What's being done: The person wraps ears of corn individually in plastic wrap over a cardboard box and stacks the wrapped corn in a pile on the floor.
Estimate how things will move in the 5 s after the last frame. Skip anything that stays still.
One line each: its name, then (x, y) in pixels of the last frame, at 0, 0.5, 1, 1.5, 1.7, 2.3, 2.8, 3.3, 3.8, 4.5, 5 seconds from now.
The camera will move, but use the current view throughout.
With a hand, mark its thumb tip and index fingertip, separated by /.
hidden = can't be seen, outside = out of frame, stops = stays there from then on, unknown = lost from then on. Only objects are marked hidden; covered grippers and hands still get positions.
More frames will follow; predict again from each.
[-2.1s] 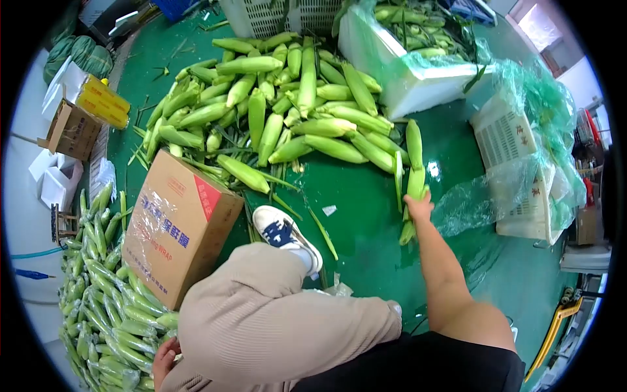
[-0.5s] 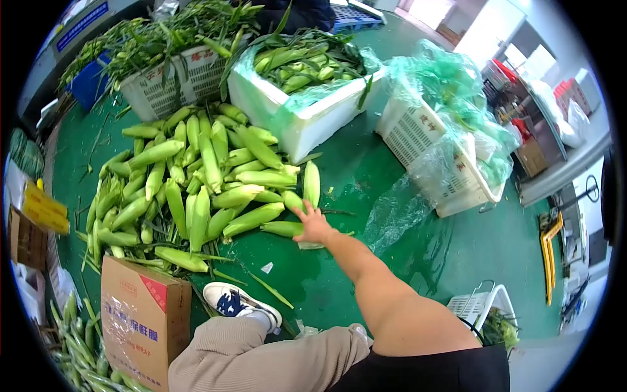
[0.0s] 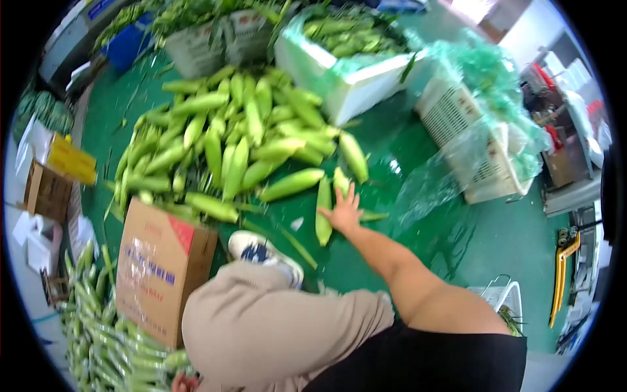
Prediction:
green ear of corn: (354, 157) (354, 157) (354, 157) (343, 145) (351, 151) hidden hidden hidden hidden hidden hidden
green ear of corn: (342, 186) (331, 217) hidden hidden hidden hidden hidden hidden hidden hidden hidden
green ear of corn: (292, 184) (292, 184) (285, 190) (253, 75) hidden hidden hidden hidden hidden hidden hidden
plastic-wrapped ear of corn: hidden (201, 335) (201, 335) (201, 335) (201, 335) (201, 335) (188, 348) (157, 350) hidden outside hidden
plastic-wrapped ear of corn: hidden (189, 355) (189, 355) (189, 355) (189, 355) (189, 355) (196, 348) (185, 372) hidden hidden hidden
left hand: (184, 371)/(185, 359) (180, 384)/(186, 376) (180, 383)/(186, 375) (178, 379)/(181, 369) (180, 379)/(185, 371) (189, 354)/(186, 351) (192, 348)/(199, 348) (174, 365)/(168, 362) outside outside (190, 374)/(179, 368)
right hand: (318, 214)/(339, 189) (317, 196)/(328, 190) (302, 200)/(293, 179) (333, 150)/(348, 138) (348, 166)/(361, 168) (213, 151)/(206, 141) (208, 347)/(203, 327) (191, 366)/(172, 350) outside (210, 324)/(201, 319) (204, 261)/(192, 248)

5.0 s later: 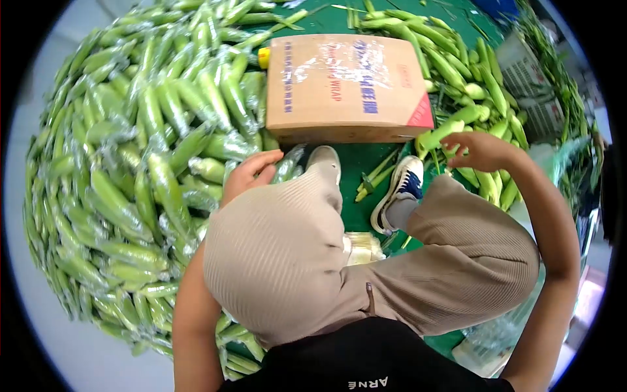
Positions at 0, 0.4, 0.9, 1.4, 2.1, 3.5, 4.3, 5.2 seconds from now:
cardboard box: (348, 86) (350, 87) (348, 88) (352, 93) (359, 80) (366, 79) stops
yellow plastic wrap roll: (265, 58) (293, 50) (327, 43) (318, 39) (329, 32) stops
left hand: (263, 165)/(262, 146) (287, 85)/(269, 64) (297, 80)/(280, 60) (311, 83)/(287, 61) (324, 82)/(305, 59) (321, 153)/(321, 133) (303, 264)/(293, 258) (348, 270)/(339, 264)
right hand: (449, 163)/(442, 141) (418, 141)/(435, 125) (399, 107)/(411, 76) (411, 93)/(420, 62) (422, 85)/(428, 66) (441, 123)/(439, 110) (431, 263)/(428, 260) (442, 170)/(435, 167)

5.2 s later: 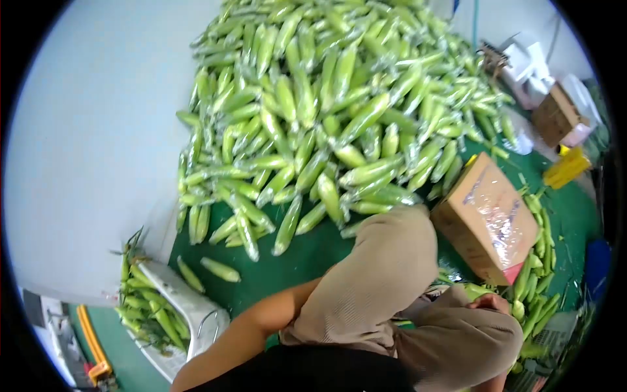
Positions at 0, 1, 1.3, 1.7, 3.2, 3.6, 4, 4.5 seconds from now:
green ear of corn: hidden (516, 285) (489, 291) (475, 299) (510, 217) (508, 209) (507, 218) (502, 222)
pale plastic-wrapped seat: hidden (394, 321) (405, 310) (410, 308) stops
left hand: (352, 279)/(352, 272) (386, 275)/(386, 271) (398, 270)/(397, 268) (392, 241)/(392, 239) (495, 219)/(508, 208) (482, 201)/(490, 194) (472, 192)/(475, 180) (474, 205)/(481, 198)
right hand: (472, 291)/(470, 288) (494, 319)/(483, 320) (477, 301)/(488, 291) (473, 319)/(484, 307) (518, 231)/(525, 225) (507, 235)/(519, 217) (508, 243)/(519, 226) (498, 250)/(504, 231)

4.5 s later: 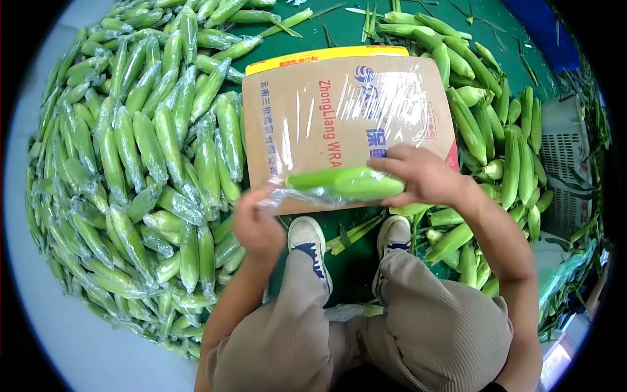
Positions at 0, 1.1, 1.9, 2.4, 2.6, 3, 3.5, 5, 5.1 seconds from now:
green ear of corn: (345, 184) (373, 194) (263, 256) hidden hidden hidden hidden hidden hidden
green ear of corn: hidden (442, 213) (442, 213) (463, 223) (389, 130) (352, 106) (331, 119) (367, 230) (355, 292)
left hand: (282, 198)/(279, 178) (346, 215)/(350, 192) (235, 238)/(232, 209) (295, 199)/(291, 178) (333, 150)/(331, 112) (336, 128)/(350, 86) (329, 147)/(301, 95) (335, 254)/(349, 225) (327, 303)/(348, 275)
right hand: (386, 203)/(372, 165) (327, 150)/(302, 125) (341, 273)/(334, 248) (470, 233)/(478, 201) (425, 159)/(433, 118) (413, 157)/(406, 142) (371, 129)/(372, 90) (328, 144)/(303, 113) (336, 181)/(306, 142)

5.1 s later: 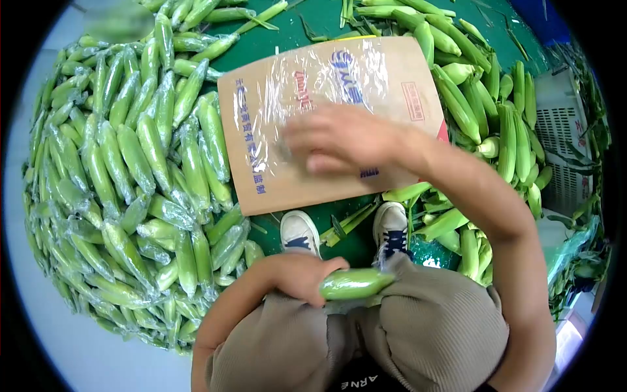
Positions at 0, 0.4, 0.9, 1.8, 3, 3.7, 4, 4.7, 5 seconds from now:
green ear of corn: (353, 284) (297, 254) hidden hidden hidden hidden hidden hidden hidden
green ear of corn: (408, 191) (408, 191) (409, 194) (330, 90) (341, 182) (352, 131) (361, 209) (305, 249) (266, 265)
green ear of corn: hidden hidden hidden hidden hidden (460, 194) (460, 194) (460, 194) (473, 192)
left hand: (322, 299)/(342, 268) (280, 264)/(277, 240) (287, 245)/(282, 219) (308, 114)/(316, 71) (322, 205)/(325, 167) (309, 150)/(325, 109) (325, 246)/(345, 206) (291, 239)/(273, 209) (250, 284)/(246, 261)
right hand: (319, 173)/(283, 137) (332, 280)/(314, 248) (418, 197)/(407, 185) (397, 162)/(380, 116) (356, 192)/(353, 151) (314, 108)/(294, 87) (311, 137)/(288, 109) (333, 282)/(315, 251) (446, 210)/(443, 195)

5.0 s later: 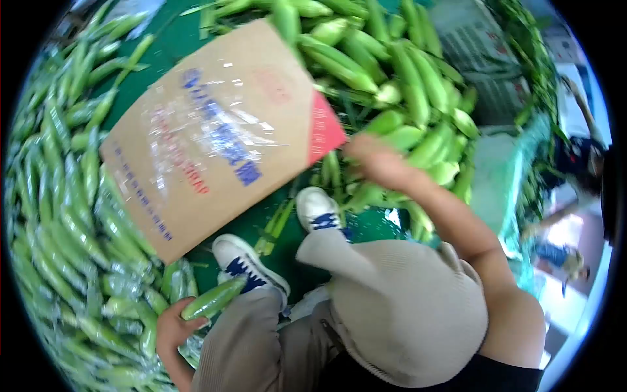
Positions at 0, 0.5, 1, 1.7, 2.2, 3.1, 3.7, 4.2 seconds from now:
green ear of corn: (214, 299) (193, 315) (193, 315) (193, 315) (193, 315) hidden hidden hidden
green ear of corn: (390, 144) (223, 105) (184, 120) (169, 130) (158, 155) (268, 284) (194, 301) (177, 316)
green ear of corn: (377, 127) (377, 127) (377, 127) (377, 127) (377, 127) (377, 127) (377, 127) (398, 133)
left hand: (208, 321)/(196, 302) (158, 191)/(127, 180) (173, 160)/(159, 114) (140, 200)/(136, 193) (140, 146)/(113, 132) (257, 318)/(256, 272) (136, 288)/(136, 284) (158, 204)/(146, 191)
right hand: (360, 176)/(349, 163) (257, 124)/(238, 86) (270, 134)/(255, 129) (216, 134)/(201, 102) (189, 149)/(168, 100) (258, 270)/(224, 245) (290, 240)/(279, 225) (419, 136)/(409, 104)

